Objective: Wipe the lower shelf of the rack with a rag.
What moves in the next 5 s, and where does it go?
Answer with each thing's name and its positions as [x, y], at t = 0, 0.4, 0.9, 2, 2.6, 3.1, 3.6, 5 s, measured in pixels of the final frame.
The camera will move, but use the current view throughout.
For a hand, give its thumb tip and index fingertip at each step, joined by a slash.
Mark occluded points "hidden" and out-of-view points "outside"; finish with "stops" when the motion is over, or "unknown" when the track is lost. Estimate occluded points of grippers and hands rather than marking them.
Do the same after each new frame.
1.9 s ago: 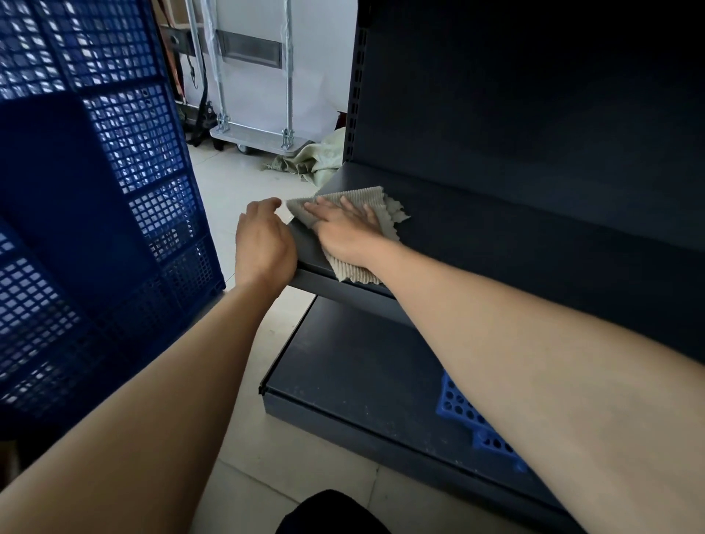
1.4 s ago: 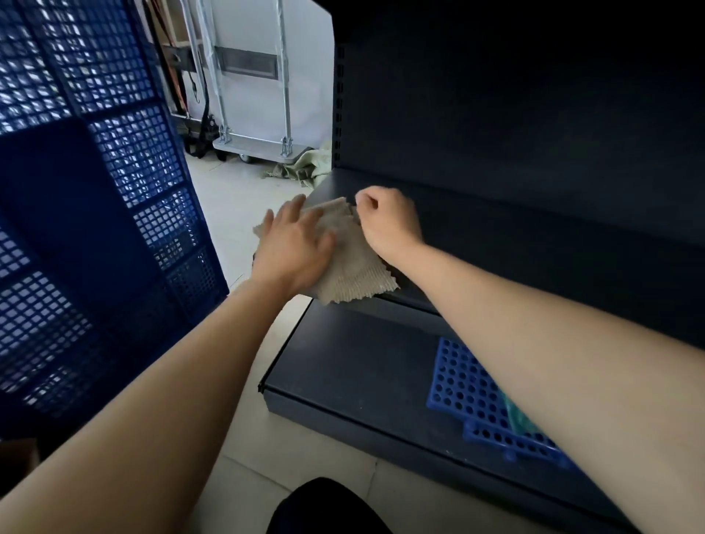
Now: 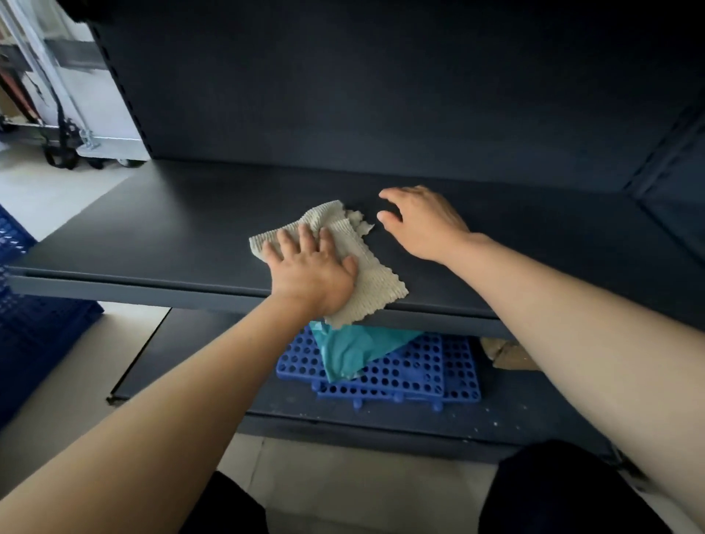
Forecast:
beige ribbed rag: [333, 260] [361, 255] [376, 253] [590, 290] [483, 276] [285, 252] [437, 269] outside
left hand: [350, 251]/[322, 221] [374, 247]/[353, 217] [397, 247]/[372, 216] [639, 296]/[604, 260] [498, 269]/[501, 255] [286, 253]/[284, 237] [450, 266]/[435, 237] outside
right hand: [382, 208]/[381, 187] [436, 237]/[444, 212] [445, 240]/[456, 203] [697, 290]/[693, 259] [532, 246]/[529, 216] [409, 230]/[405, 200] [502, 239]/[500, 208] outside

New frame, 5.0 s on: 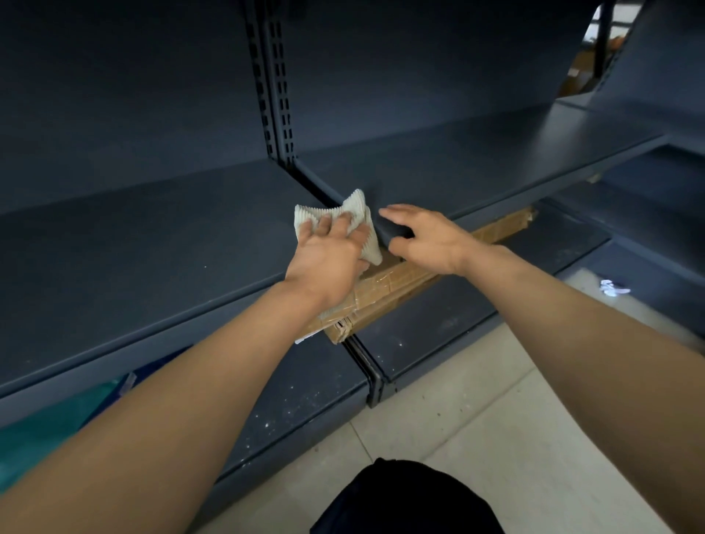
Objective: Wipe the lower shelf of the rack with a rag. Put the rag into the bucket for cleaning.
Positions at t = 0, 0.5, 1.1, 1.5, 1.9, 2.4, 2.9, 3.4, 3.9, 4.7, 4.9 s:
beige ribbed rag: [342, 229] [254, 262] [214, 273] [339, 231] [327, 239] [95, 300] [237, 263] [382, 204] [429, 242] outside hidden
left hand: [363, 256]/[364, 215] [235, 269]/[267, 239] [250, 257]/[220, 231] [360, 258]/[358, 219] [330, 261]/[353, 231] [69, 326]/[99, 282] [278, 263]/[248, 242] [367, 229]/[392, 191] [408, 240]/[443, 233] outside unknown
right hand: [388, 242]/[380, 205] [335, 211]/[330, 188] [291, 210]/[286, 186] [371, 206]/[368, 184] [351, 204]/[348, 181] [224, 219]/[223, 189] [310, 202]/[308, 178] [449, 191]/[441, 173] [453, 171]/[465, 145] outside unknown

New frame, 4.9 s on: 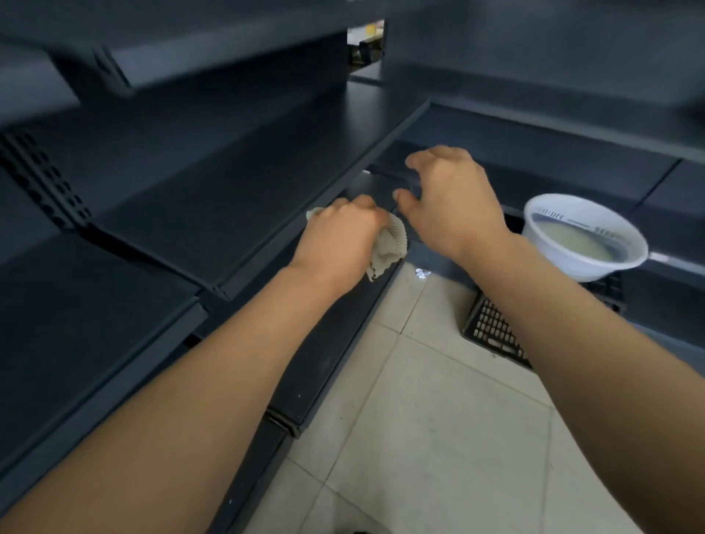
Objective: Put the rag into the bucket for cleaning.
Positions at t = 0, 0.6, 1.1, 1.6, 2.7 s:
beige ribbed rag: [381, 241] hidden hidden hidden outside

